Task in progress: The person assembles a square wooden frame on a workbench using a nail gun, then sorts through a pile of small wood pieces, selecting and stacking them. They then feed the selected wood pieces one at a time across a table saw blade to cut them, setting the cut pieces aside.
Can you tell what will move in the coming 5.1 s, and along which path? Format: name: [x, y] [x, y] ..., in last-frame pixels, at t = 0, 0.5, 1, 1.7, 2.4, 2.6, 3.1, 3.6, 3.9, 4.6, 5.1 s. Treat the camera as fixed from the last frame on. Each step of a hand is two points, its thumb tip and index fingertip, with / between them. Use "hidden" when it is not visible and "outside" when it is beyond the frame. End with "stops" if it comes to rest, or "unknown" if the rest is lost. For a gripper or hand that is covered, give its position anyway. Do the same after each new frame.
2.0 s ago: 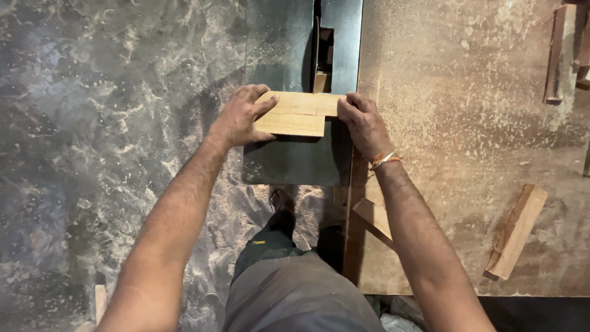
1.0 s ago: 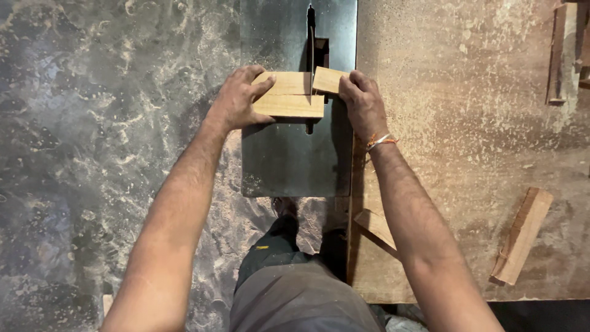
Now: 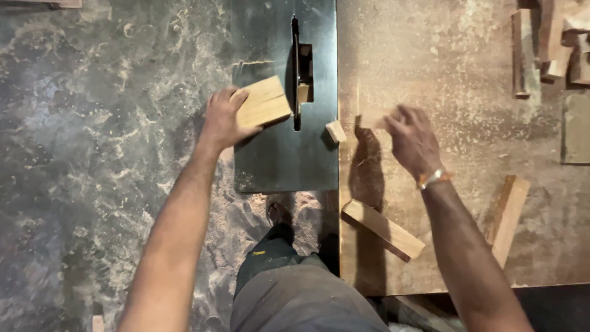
pale wooden guide block: [258, 93] [245, 178] [342, 182] [293, 175] [266, 156] [266, 156] [275, 151] [279, 157] [279, 156] [268, 143] [272, 110]
short pale wooden block: [265, 113] [261, 187] [361, 194] [412, 234] stops
wooden plank with slanted end: [383, 230] [383, 230] [418, 216] [369, 189] [298, 178] [296, 178] [291, 179] [292, 180] [292, 180] [278, 162] [282, 129]
narrow wooden offcut: [380, 115] [422, 112] [507, 92] stops
tiny wooden offcut: [336, 132] [396, 77] hidden hidden hidden hidden hidden hidden hidden hidden hidden
left hand: [260, 131]/[247, 90] [262, 207]/[234, 176] [365, 216]/[337, 185] [292, 193]/[290, 172] [254, 176]/[233, 159] [251, 176]/[234, 159] [249, 178]/[238, 163] [248, 177]/[244, 167] [247, 177]/[245, 167] [259, 180]/[256, 139] [261, 146]/[259, 103]
right hand: [387, 128]/[379, 122] [399, 145]/[422, 138] [417, 243]/[430, 232] [361, 186]/[358, 190] [278, 180]/[276, 186] [268, 183]/[265, 187] [257, 189]/[260, 157] [274, 193]/[265, 165] [277, 190]/[265, 166] [300, 176]/[308, 148] [317, 138]/[323, 115]

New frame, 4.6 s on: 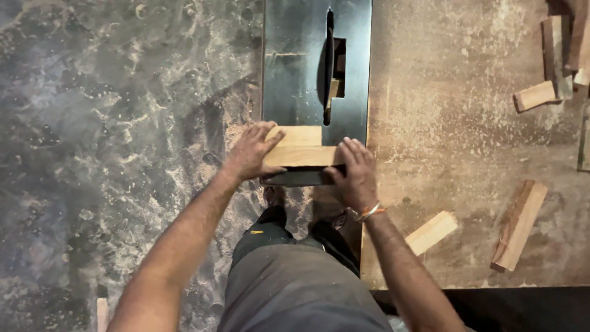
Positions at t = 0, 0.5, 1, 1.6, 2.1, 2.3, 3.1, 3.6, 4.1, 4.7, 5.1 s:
pale wooden guide block: [293, 136] [299, 103] [300, 86] [301, 66] [291, 148] [339, 170] [365, 190] [301, 145] [298, 145] [301, 146] [304, 148]
wooden plank with slanted end: [304, 156] [308, 124] [309, 107] [298, 89] [303, 157] [352, 185] [458, 198] stops
reddish wooden plank: [519, 225] [519, 225] [519, 225] [519, 225] [519, 225] [519, 225] [514, 215] [331, 176] [319, 168] stops
left hand: [283, 172]/[284, 131] [287, 139]/[289, 96] [288, 122]/[290, 78] [292, 104]/[293, 56] [308, 179]/[284, 139] [344, 212]/[332, 162] [359, 210]/[362, 184] [290, 159]/[295, 131] [278, 165]/[262, 151] [278, 164]/[267, 153] [289, 183]/[295, 143]
right hand: [327, 171]/[337, 144] [345, 134]/[353, 111] [345, 116]/[355, 94] [353, 96]/[363, 77] [336, 175]/[334, 170] [354, 197]/[354, 188] [482, 223]/[485, 210] [312, 164]/[309, 173] [286, 173]/[283, 181] [294, 178]/[288, 156] [298, 178]/[294, 154]

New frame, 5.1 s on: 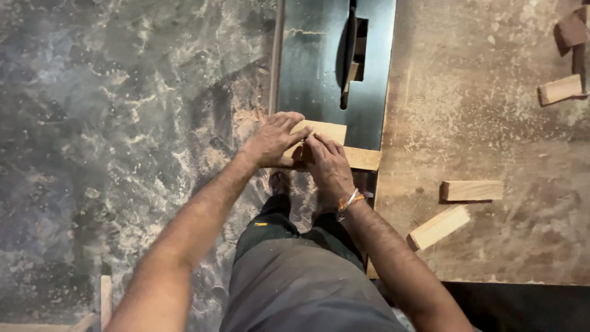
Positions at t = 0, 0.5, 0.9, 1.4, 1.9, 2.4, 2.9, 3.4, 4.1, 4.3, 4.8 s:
pale wooden guide block: [318, 132] [314, 97] [320, 71] [320, 39] [305, 150] [486, 200] [527, 191] [564, 144] [539, 147] [526, 151] [410, 176]
reddish wooden plank: [334, 155] [327, 119] [329, 93] [319, 62] [317, 162] [459, 189] stops
wide wooden plank: hidden hidden hidden hidden hidden outside outside outside outside outside [499, 191]
broad wooden offcut: hidden hidden hidden [367, 65] [425, 86] stops
left hand: [301, 167]/[309, 126] [299, 133]/[306, 93] [301, 108]/[311, 68] [307, 81]/[316, 34] [318, 183]/[300, 140] [478, 214]/[472, 191] [523, 203]/[518, 187] [558, 158]/[547, 140] [535, 161]/[517, 146] [521, 165]/[506, 148] [406, 192]/[390, 170]
right hand: [311, 163]/[309, 138] [362, 132]/[369, 109] [367, 108]/[372, 88] [380, 79]/[384, 61] [357, 176]/[360, 166] [499, 205]/[500, 200] [570, 145]/[568, 142] outside outside [589, 136]/[570, 129] [473, 208]/[492, 182]

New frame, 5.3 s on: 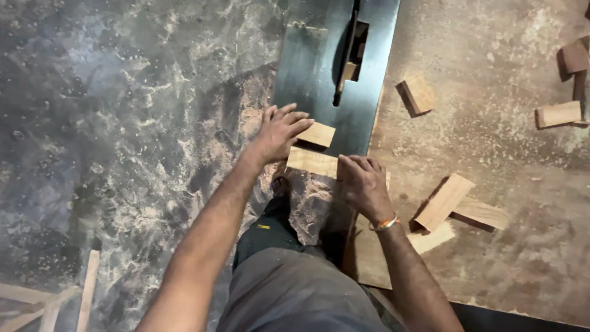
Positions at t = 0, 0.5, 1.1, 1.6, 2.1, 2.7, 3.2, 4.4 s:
pale wooden guide block: [311, 132] [302, 123] [303, 125] [305, 109] [317, 80] [323, 58] [321, 49] [447, 195]
reddish wooden plank: [444, 201] [444, 201] [444, 201] [444, 201] [444, 201] [444, 201] [444, 201] [472, 232]
wide wooden plank: [330, 167] [305, 149] [306, 149] [317, 126] [328, 94] [335, 70] [323, 60] [490, 217]
grainy wooden offcut: hidden hidden hidden hidden hidden hidden [364, 91] [524, 92]
left hand: [298, 141]/[310, 118] [282, 138]/[268, 122] [288, 144]/[277, 117] [299, 144]/[305, 106] [306, 115]/[314, 76] [311, 95]/[320, 52] [314, 88]/[318, 45] [448, 218]/[424, 195]
right hand: [347, 183]/[342, 158] [310, 166]/[313, 140] [305, 158]/[302, 135] [331, 148]/[344, 123] [357, 117]/[363, 101] [362, 96]/[368, 80] [373, 101]/[379, 85] [469, 229]/[463, 228]

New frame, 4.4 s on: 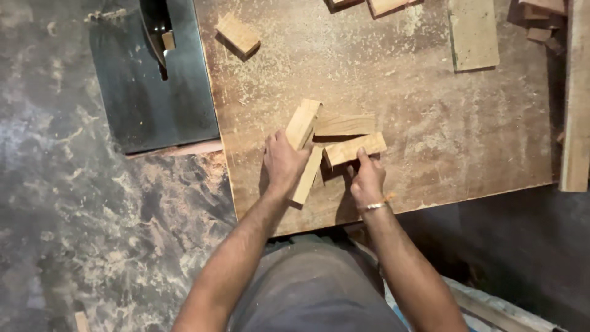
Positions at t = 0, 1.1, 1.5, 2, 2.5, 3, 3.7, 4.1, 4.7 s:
pale wooden guide block: [301, 123] [327, 95] [344, 94] [339, 113] [336, 127] [333, 119] [406, 75] [391, 71] [319, 117]
short pale wooden block: [307, 175] [332, 161] [363, 132] [351, 143] [351, 148] [341, 157] [346, 160] stops
reddish wooden plank: [355, 149] [384, 113] [384, 113] [379, 112] hidden hidden hidden hidden hidden
wide wooden plank: [311, 124] [347, 88] [357, 109] stops
long narrow wooden strip: hidden hidden hidden hidden hidden hidden outside outside [340, 60]
left hand: [313, 144]/[285, 133] [327, 120]/[314, 94] [338, 116]/[328, 96] [331, 132]/[325, 114] [331, 144]/[326, 132] [326, 138]/[327, 122] [407, 95]/[396, 79] [394, 91]/[380, 72] [329, 135]/[312, 114]
right hand: [364, 149]/[362, 150] [328, 159]/[351, 151] [366, 128]/[399, 125] [363, 131]/[383, 118] [365, 138]/[378, 129] [364, 141]/[378, 131] outside outside [356, 79]/[350, 74]

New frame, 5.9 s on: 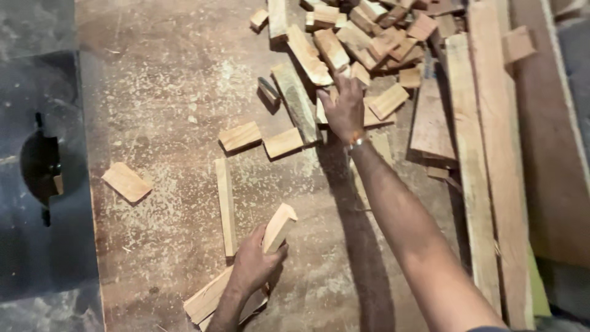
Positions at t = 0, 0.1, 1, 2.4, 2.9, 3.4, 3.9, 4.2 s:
pale wooden guide block: [277, 228] [274, 227] [268, 228] [276, 227] [276, 239] [200, 268] outside [38, 305]
broad wooden offcut: [126, 182] [126, 182] [126, 182] [126, 182] [126, 182] [126, 182] [120, 177] [155, 132]
wood piece with curved white end: [309, 55] [305, 54] [288, 112] stops
greenish weathered wood piece: [297, 103] [297, 103] [303, 107] [307, 114] [307, 114] [307, 114] [307, 114] hidden
pale rectangular wood piece: [344, 81] [344, 81] [344, 81] [345, 84] [330, 197] [285, 206] [153, 204] [139, 241]
left hand: [285, 248]/[276, 233] [283, 244]/[273, 231] [276, 243]/[268, 235] [284, 245]/[276, 233] [284, 260]/[276, 238] [209, 291]/[196, 269] outside [46, 321]/[25, 301]
right hand: [322, 96]/[335, 80] [309, 86]/[321, 67] [319, 135]/[318, 139] [342, 92]/[366, 77] [346, 204]/[338, 201] [281, 232]/[283, 220] [157, 214]/[162, 208] [128, 256]/[150, 227]

